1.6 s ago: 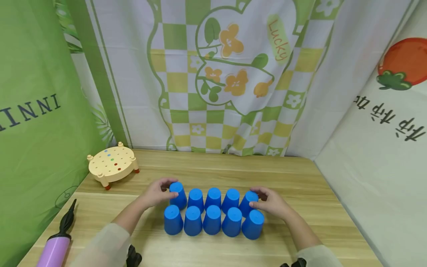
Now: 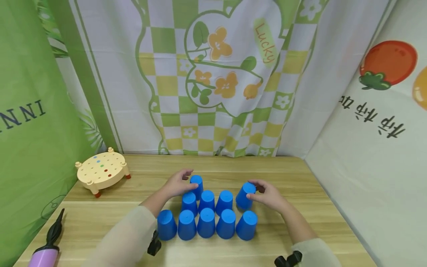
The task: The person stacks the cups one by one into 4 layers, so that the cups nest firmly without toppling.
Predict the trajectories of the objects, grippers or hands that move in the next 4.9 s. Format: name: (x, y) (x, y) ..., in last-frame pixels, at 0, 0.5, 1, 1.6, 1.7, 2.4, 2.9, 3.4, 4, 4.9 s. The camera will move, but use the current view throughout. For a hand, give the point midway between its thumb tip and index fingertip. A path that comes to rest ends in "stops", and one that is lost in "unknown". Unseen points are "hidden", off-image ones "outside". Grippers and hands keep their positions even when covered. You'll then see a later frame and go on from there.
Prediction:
blue plastic cup: (189, 202) (189, 202) (188, 202) (188, 201) (187, 201) (174, 194) (171, 185) (176, 187) (178, 188) (176, 190)
blue plastic cup: (246, 196) (237, 179) (222, 176) (213, 181) (213, 182) (211, 184) stops
left hand: (199, 177) (194, 188) (194, 194) (193, 196) (192, 195) (177, 184) (175, 176) (180, 177) (181, 180) (168, 189)
right hand: (250, 187) (241, 171) (226, 169) (216, 174) (215, 175) (213, 179) (213, 180) (220, 179) (226, 191) (231, 187)

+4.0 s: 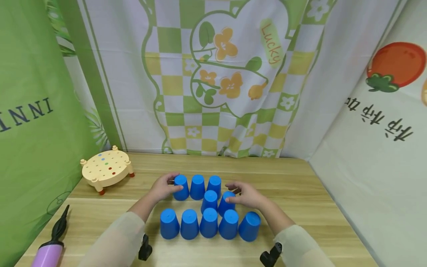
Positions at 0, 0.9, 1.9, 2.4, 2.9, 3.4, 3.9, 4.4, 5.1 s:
blue plastic cup: (228, 202) (232, 196) (230, 189) stops
blue plastic cup: (169, 223) (169, 223) (169, 223) (169, 224) (169, 221) (168, 194) (178, 174) (187, 170) (190, 170)
left hand: (185, 179) (172, 188) (171, 207) (174, 210) (174, 208) (173, 184) (182, 164) (191, 159) (193, 159)
right hand: (229, 192) (235, 188) (233, 181) (233, 180) (239, 179) (250, 192) (254, 208) (254, 216) (253, 217)

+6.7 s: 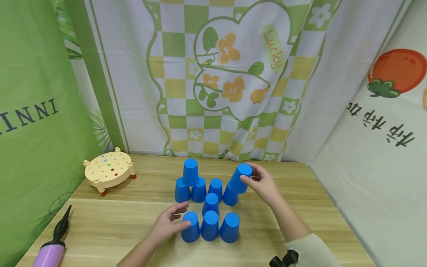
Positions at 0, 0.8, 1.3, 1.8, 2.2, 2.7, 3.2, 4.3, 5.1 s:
blue plastic cup: (230, 228) (230, 228) (230, 228) (230, 228) (230, 228) (230, 228) (230, 227) (236, 194) (228, 177)
blue plastic cup: (240, 179) (214, 171) (209, 173) stops
right hand: (246, 169) (218, 163) (212, 164) (216, 166) (229, 181) (235, 206) (233, 217) (241, 185) (232, 167)

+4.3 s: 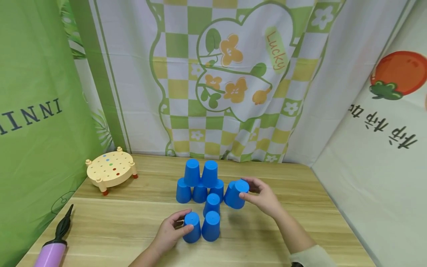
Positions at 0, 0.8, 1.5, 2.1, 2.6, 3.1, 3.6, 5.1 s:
blue plastic cup: (191, 227) (192, 227) (192, 228) (185, 207) (190, 174) (199, 156) stops
blue plastic cup: (211, 226) (211, 226) (211, 226) (211, 226) (211, 226) (211, 226) (211, 226) (226, 214)
blue plastic cup: (238, 194) (229, 177) stops
left hand: (196, 214) (196, 214) (196, 215) (188, 194) (193, 163) (202, 144) (205, 141) (186, 154)
right hand: (243, 186) (234, 167) (232, 166) (241, 175) (239, 192) (227, 208) (217, 215) (230, 203)

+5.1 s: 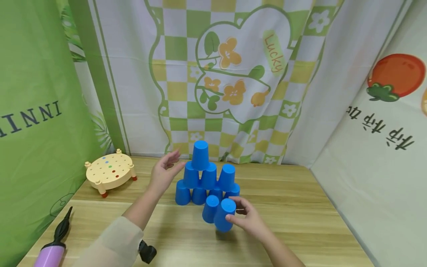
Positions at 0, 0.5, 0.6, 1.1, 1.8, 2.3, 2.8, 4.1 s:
blue plastic cup: (211, 208) (211, 208) (211, 208) (211, 208) (212, 209) (209, 211) (199, 209) (203, 133)
blue plastic cup: (225, 215) (238, 191) (240, 186) (238, 167) (229, 156) (225, 156) stops
left hand: (186, 156) (190, 180) (194, 186) (205, 198) (213, 205) (212, 207) (202, 203) (203, 127)
right hand: (229, 205) (244, 182) (245, 177) (242, 158) (233, 147) (229, 148) (226, 149) (228, 154)

